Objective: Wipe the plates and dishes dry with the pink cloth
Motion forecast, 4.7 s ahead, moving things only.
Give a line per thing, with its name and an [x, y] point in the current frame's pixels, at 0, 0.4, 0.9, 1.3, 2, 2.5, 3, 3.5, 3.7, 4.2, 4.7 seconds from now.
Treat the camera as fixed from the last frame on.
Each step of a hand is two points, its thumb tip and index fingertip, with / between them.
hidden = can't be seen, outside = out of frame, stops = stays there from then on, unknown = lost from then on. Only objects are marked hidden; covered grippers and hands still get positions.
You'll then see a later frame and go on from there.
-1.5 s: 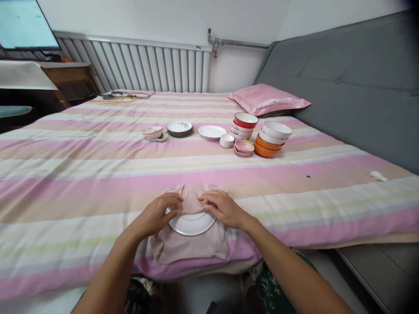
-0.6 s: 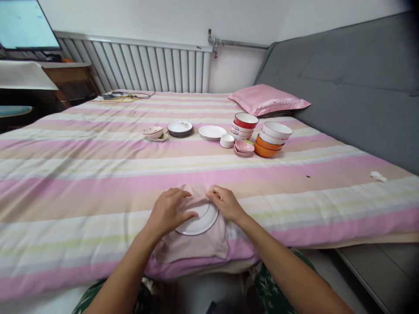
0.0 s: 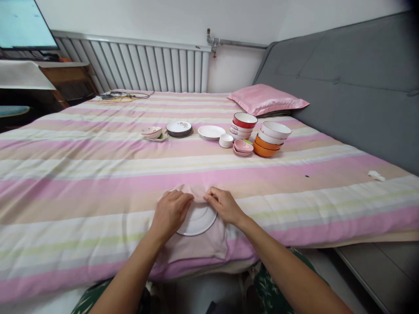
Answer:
left hand: [190, 201]/[193, 200] [190, 214]/[193, 217] [190, 220]/[196, 218] [184, 216]/[186, 219] [179, 204]/[181, 193] [175, 200]/[175, 193] [169, 200]/[171, 193] stops
right hand: [205, 195]/[208, 202] [199, 212]/[203, 215] [196, 208]/[188, 197] [186, 216]/[182, 197] [184, 232]/[177, 210] [182, 218]/[176, 200] [191, 212]/[193, 194] [186, 229]/[183, 215] [181, 230]/[175, 211] [177, 204]/[173, 195] [197, 190]/[196, 194]

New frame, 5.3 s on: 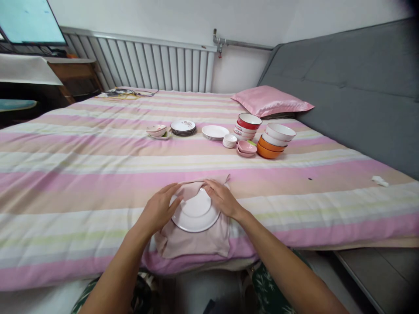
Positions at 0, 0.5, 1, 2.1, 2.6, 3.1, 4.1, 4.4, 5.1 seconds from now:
white floral plate with dark rim: [195, 210] [195, 210] [199, 209] [217, 174] [199, 195] [206, 191] [207, 193] [207, 193] [204, 191]
pink cloth: [194, 236] [195, 236] [195, 236] [192, 217] [186, 228] [194, 224] stops
left hand: [181, 196]/[182, 185] [187, 200]/[188, 193] [184, 194]/[184, 190] [152, 179]/[154, 187] [161, 174]/[167, 177] [211, 208]/[216, 199] [204, 195]/[189, 182] [208, 209]/[198, 204] [221, 215]/[221, 199]
right hand: [206, 187]/[201, 181] [215, 192]/[215, 195] [215, 194]/[216, 201] [231, 177]/[229, 180] [199, 217]/[199, 214] [220, 190]/[219, 191] [215, 194]/[216, 193] stops

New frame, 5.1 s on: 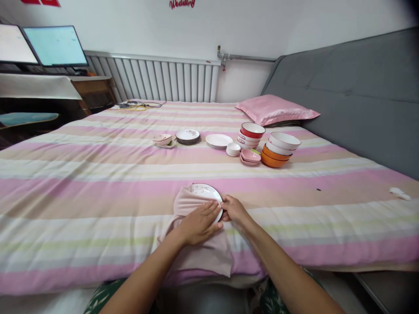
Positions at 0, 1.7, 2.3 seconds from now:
left hand: [223, 227]/[223, 209] [213, 226]/[218, 223] [221, 209]/[217, 194]

